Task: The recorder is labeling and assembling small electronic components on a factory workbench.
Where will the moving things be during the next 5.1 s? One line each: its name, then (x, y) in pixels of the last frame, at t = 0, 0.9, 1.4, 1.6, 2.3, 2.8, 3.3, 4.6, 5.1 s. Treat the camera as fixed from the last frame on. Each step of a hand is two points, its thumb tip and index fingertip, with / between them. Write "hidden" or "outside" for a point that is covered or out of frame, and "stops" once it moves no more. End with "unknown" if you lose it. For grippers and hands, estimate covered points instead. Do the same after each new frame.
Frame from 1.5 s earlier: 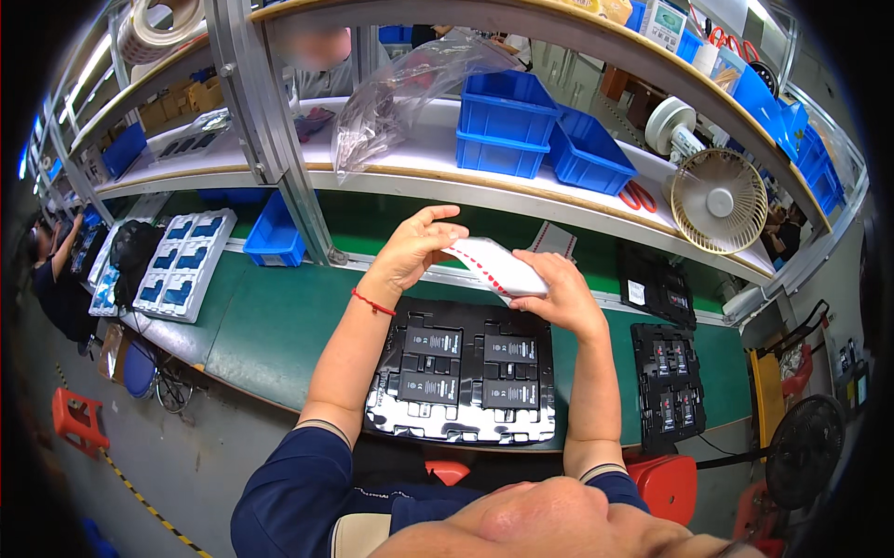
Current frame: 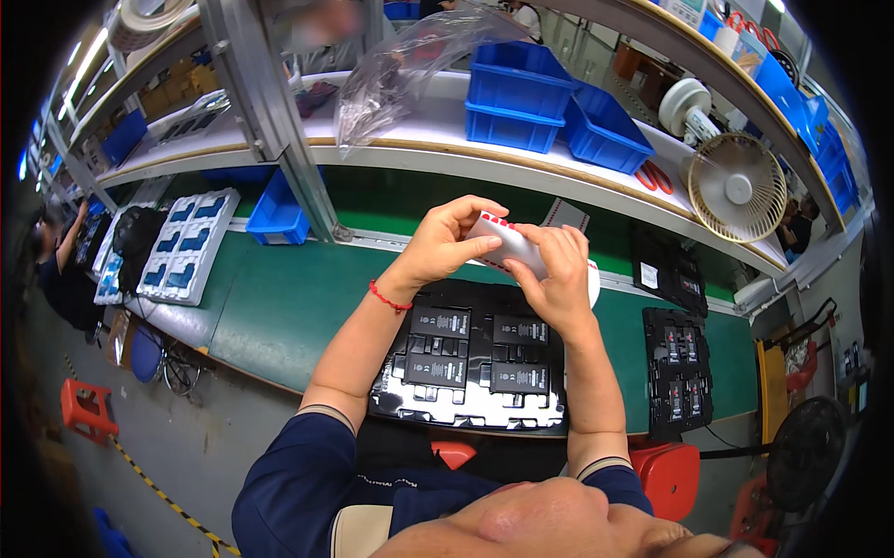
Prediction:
white label sheet with red tabs: (514, 250) (511, 279) (511, 278) (511, 288) (505, 256) (509, 259) (509, 273) (505, 275) (502, 267)
left hand: (496, 242)/(504, 212) (486, 237)/(487, 213) (492, 239)/(494, 224) (494, 246)/(493, 235) (480, 210)/(476, 209) (478, 213)/(473, 210) (482, 228)/(475, 226) (473, 229)/(465, 227) (466, 226)/(458, 223)
right hand: (510, 264)/(519, 233) (505, 269)/(513, 244) (506, 267)/(516, 244) (504, 277)/(512, 247) (504, 505)/(499, 504) (486, 503)/(479, 499) (478, 495)/(473, 492) (483, 488)/(478, 485) (521, 493)/(523, 489)

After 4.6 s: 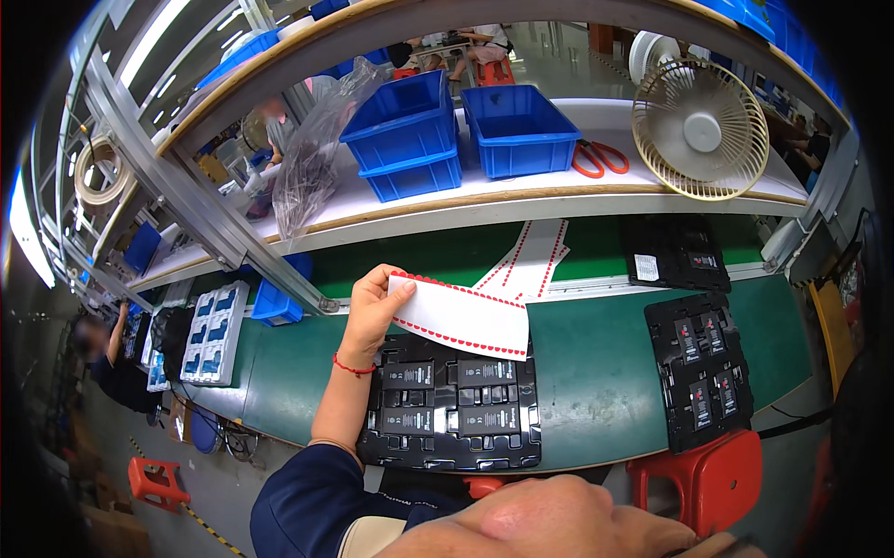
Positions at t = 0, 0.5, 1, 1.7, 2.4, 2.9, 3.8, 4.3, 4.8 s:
white label sheet with red tabs: (460, 317) (451, 311) (441, 324) (448, 321) (462, 344) (452, 331) (446, 342) (457, 340) (459, 336)
left hand: (413, 283)/(408, 282) (403, 282)/(398, 281) (409, 302)/(403, 294) (419, 315)/(416, 301) (415, 318)/(411, 310) (391, 309)/(383, 303) (398, 323)/(394, 314) (419, 322)/(421, 317) (417, 312)/(420, 309)
right hand: (521, 516)/(518, 513) (551, 519)/(553, 515) (445, 340)/(447, 300) (439, 319)/(443, 303) (444, 326)/(447, 302) (439, 330)/(441, 306) (438, 324)/(444, 311) (453, 325)/(462, 319) (463, 328)/(476, 316)

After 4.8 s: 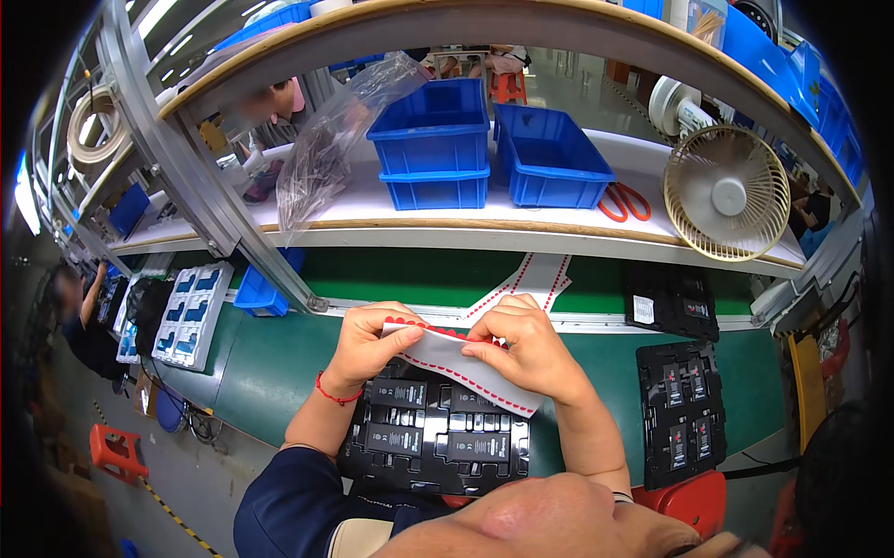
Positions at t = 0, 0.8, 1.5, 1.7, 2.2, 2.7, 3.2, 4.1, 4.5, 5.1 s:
white label sheet with red tabs: (461, 363) (457, 358) (459, 349) (458, 354) (436, 353) (400, 366) (341, 398) (380, 368) (382, 353) (392, 338)
left hand: (419, 332)/(422, 329) (414, 322)/(417, 320) (410, 316)/(415, 315) (410, 318)/(416, 313) (411, 321)/(418, 319) (396, 318)/(406, 316) (394, 337)/(404, 333) (379, 304)/(392, 303) (377, 298)/(387, 290) (390, 296)/(395, 296)
right hand: (466, 355)/(480, 345) (476, 355)/(489, 342) (491, 356)/(507, 338) (494, 355)/(509, 338) (508, 347)/(522, 334) (508, 359)/(521, 340) (529, 357)/(542, 351) (543, 349)/(549, 321) (556, 326)/(570, 309) (558, 306)/(571, 309)

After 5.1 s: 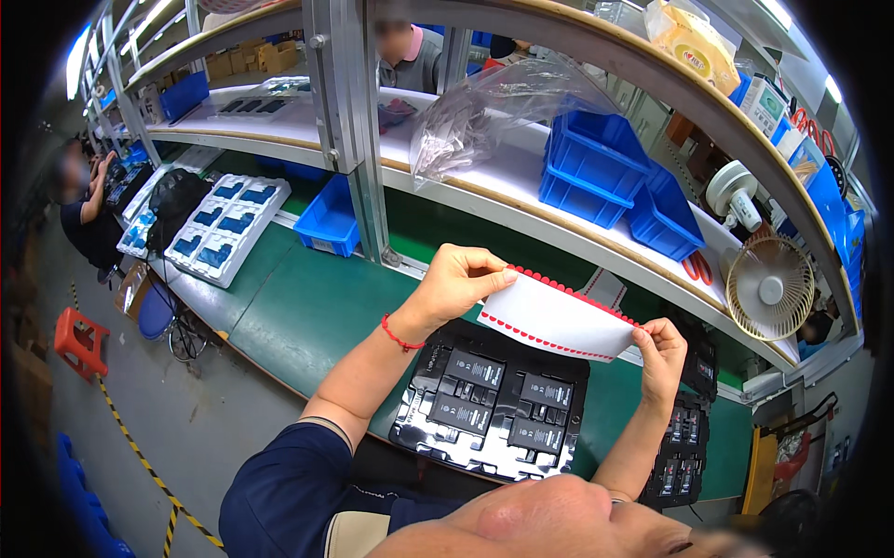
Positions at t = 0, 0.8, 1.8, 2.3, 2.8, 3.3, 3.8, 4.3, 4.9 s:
white label sheet with red tabs: (556, 317) (626, 375) (616, 406) stops
black phone battery: (475, 370) (475, 370) (475, 370) (477, 368) (477, 368) (473, 344) (470, 348) stops
small red-tabbed sticker: hidden hidden hidden (602, 366) (558, 349) (486, 333) (485, 333) (484, 335) hidden
left hand: (515, 276)/(515, 277) (468, 257)/(468, 260) (464, 276)/(463, 272) (445, 366)/(457, 352) (453, 377)/(468, 357) (467, 347)/(466, 339) (466, 347)/(470, 341) unknown
right hand: (633, 330)/(640, 334) (673, 402)/(674, 403) (599, 355)/(600, 354) (600, 376)/(601, 376) (564, 349)/(564, 347) (484, 334)/(479, 306) (481, 341)/(477, 313) (483, 343)/(479, 318) (491, 335)/(495, 312)

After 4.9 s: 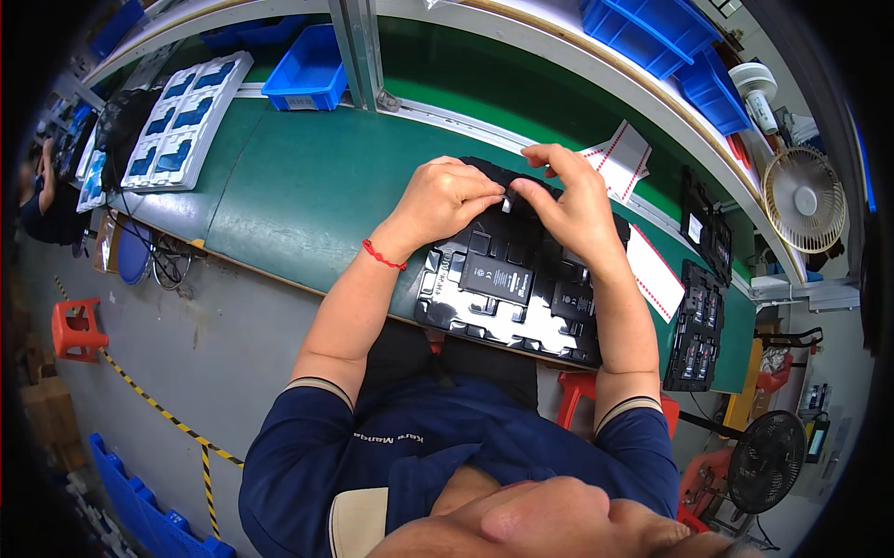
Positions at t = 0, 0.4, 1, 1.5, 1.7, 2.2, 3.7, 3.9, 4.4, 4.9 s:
black phone battery: (500, 204) (500, 204) (508, 221) (507, 222) (499, 220) stops
black phone battery: (585, 250) (585, 250) (585, 250) (585, 250) (585, 250) (585, 250) (593, 247) (600, 238) (586, 234) (584, 234)
small red-tabbed sticker: hidden hidden hidden hidden hidden hidden (642, 236) (637, 229) (600, 216) (596, 215)
left hand: (493, 199)/(496, 192) (492, 198)/(497, 192) (485, 229)/(488, 218) (485, 223)/(485, 211) (484, 209)/(486, 197) (514, 209)/(515, 201) (563, 248)/(561, 234) (572, 232)/(565, 224) (570, 225)/(574, 220) (569, 227)/(576, 221)
right hand: (525, 183)/(529, 156) (511, 201)/(516, 194) (544, 241)/(550, 227) (653, 244)/(656, 245) (717, 289)/(726, 278) (735, 539)/outside (641, 237)/(641, 235) (634, 224)/(634, 222) (587, 220)/(584, 195) (586, 221)/(581, 195)

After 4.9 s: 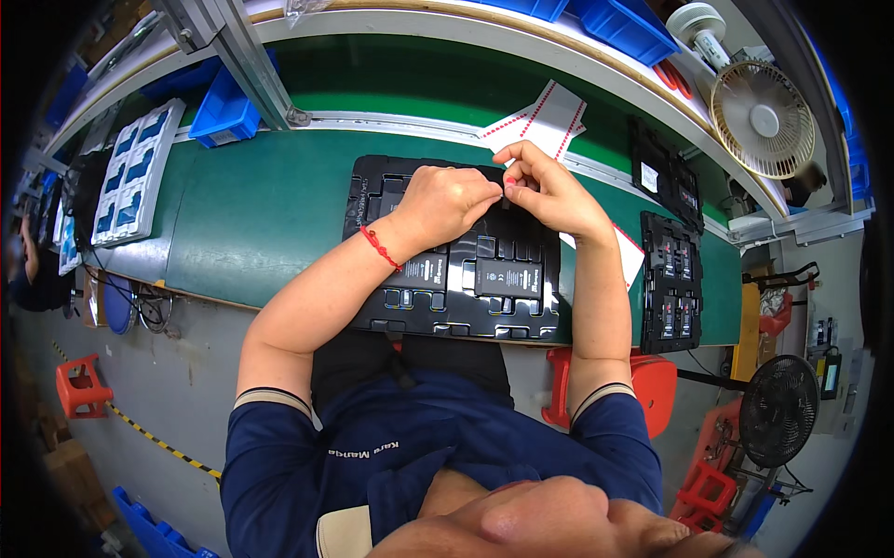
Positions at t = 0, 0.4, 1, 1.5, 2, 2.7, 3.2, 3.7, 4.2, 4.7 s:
black phone battery: (500, 204) (499, 206) (502, 208) (497, 206) (507, 221) stops
small red-tabbed sticker: (510, 181) (508, 185) hidden hidden hidden (499, 222) stops
left hand: (489, 200)/(495, 192) (493, 200)/(494, 197) (494, 201)/(496, 196) (489, 200)/(495, 193) (487, 233)/(488, 220) (414, 272)/(422, 251) (479, 310)/(483, 294) (479, 316)/(483, 299) (484, 316)/(486, 298) (484, 313)/(488, 294)
right hand: (507, 190)/(498, 164) (509, 195)/(498, 166) (509, 201)/(513, 197) (509, 196)/(513, 195) (538, 198)/(548, 173) (535, 182)/(539, 177) (604, 208)/(607, 205) (568, 198)/(568, 194) (586, 237)/(588, 236) (540, 298)/(525, 254)

